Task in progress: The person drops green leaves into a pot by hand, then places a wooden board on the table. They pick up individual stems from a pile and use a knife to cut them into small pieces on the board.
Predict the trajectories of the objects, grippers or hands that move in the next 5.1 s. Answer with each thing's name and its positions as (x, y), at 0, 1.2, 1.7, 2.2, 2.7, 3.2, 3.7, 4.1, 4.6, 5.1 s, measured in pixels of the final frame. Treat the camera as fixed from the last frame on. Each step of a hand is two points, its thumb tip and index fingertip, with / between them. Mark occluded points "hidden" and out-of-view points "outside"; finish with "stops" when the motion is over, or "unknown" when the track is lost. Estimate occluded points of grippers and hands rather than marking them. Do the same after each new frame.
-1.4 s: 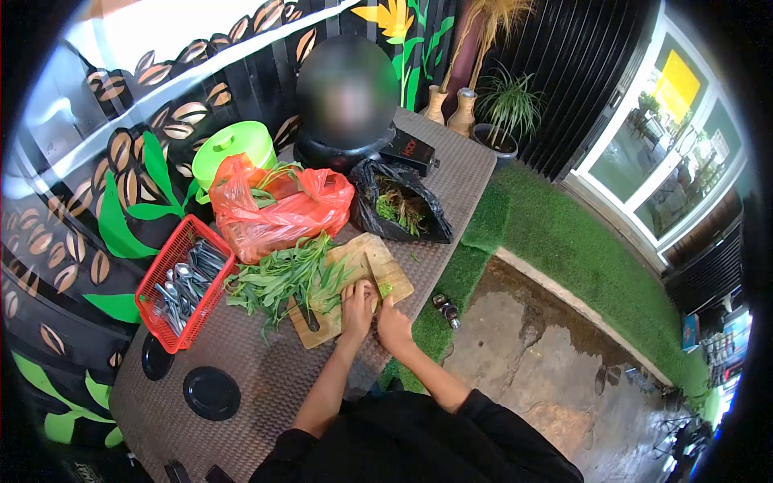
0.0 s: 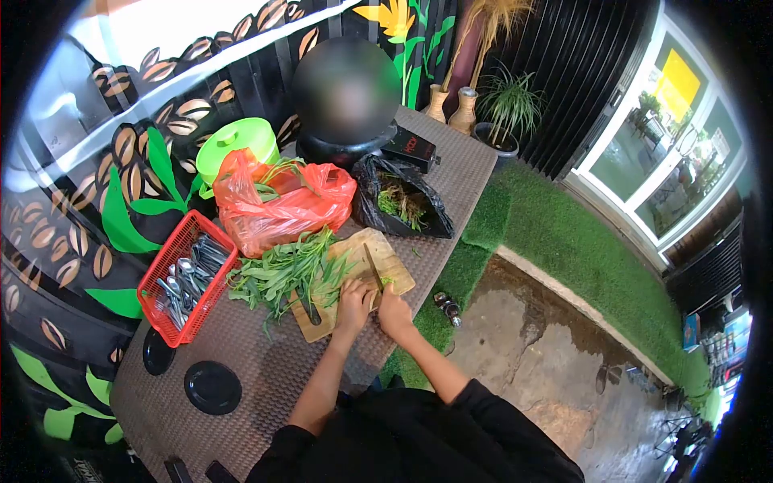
green leafy stem: (365, 286) (364, 286) (363, 289) (342, 289) hidden hidden hidden hidden hidden hidden
green leafy stem: hidden hidden hidden hidden hidden (341, 283) (366, 289) (366, 286) (372, 285) (373, 285)
left hand: (373, 289)/(370, 287) (367, 289)/(362, 283) (366, 288)/(358, 285) (347, 283)/(347, 279) (305, 290)/(303, 290) (346, 279)/(338, 278) (370, 296)/(373, 289) (368, 284)/(368, 282) (376, 285)/(377, 281) (377, 285)/(377, 282)

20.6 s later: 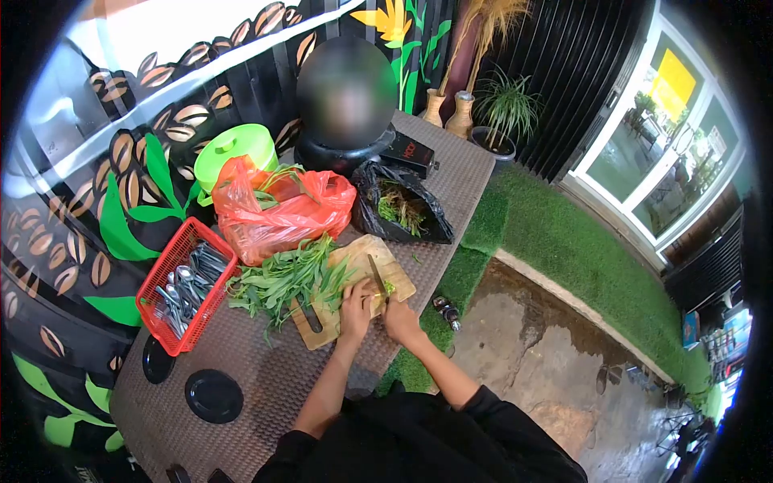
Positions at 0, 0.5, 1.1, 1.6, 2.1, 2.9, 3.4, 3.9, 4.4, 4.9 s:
left hand: (369, 294)/(368, 278) (370, 291)/(369, 280) (370, 294)/(365, 288) (371, 294)/(368, 282) (370, 295)/(366, 287) (368, 294)/(367, 280) (368, 295)/(365, 280) (368, 294)/(365, 285) (368, 298)/(366, 295) (368, 297)/(367, 294)

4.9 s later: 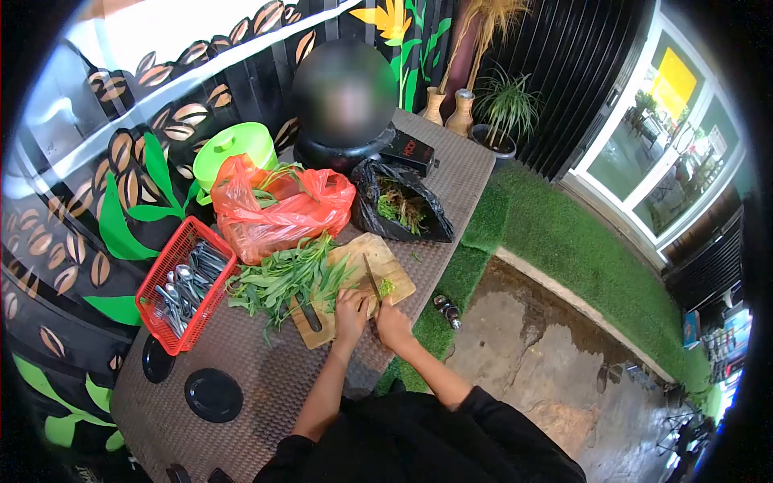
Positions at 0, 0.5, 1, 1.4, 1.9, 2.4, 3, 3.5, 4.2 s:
kitchen knife with black handle: (374, 281) (372, 282) (371, 279) (370, 280) (369, 283) (374, 285) (374, 281) (373, 285) (364, 298)
green leafy stem: (366, 297) (363, 296) (364, 297) (364, 294) (362, 296) (365, 296) (363, 296) (319, 307) hidden
left hand: (368, 296)/(367, 292) (367, 295)/(367, 292) (367, 297)/(366, 293) (369, 294)/(364, 280) (366, 296)/(362, 286) (371, 294)/(367, 284) (371, 293)/(368, 286) (324, 303)/(319, 300) (322, 321)/(319, 318)
right hand: (378, 307)/(389, 302) (373, 304)/(385, 299) (375, 302)/(386, 297) (374, 306)/(385, 301) (373, 308)/(386, 302) (377, 307)/(390, 300) (377, 304)/(389, 295) (378, 309)/(388, 307) (370, 323)/(379, 314)

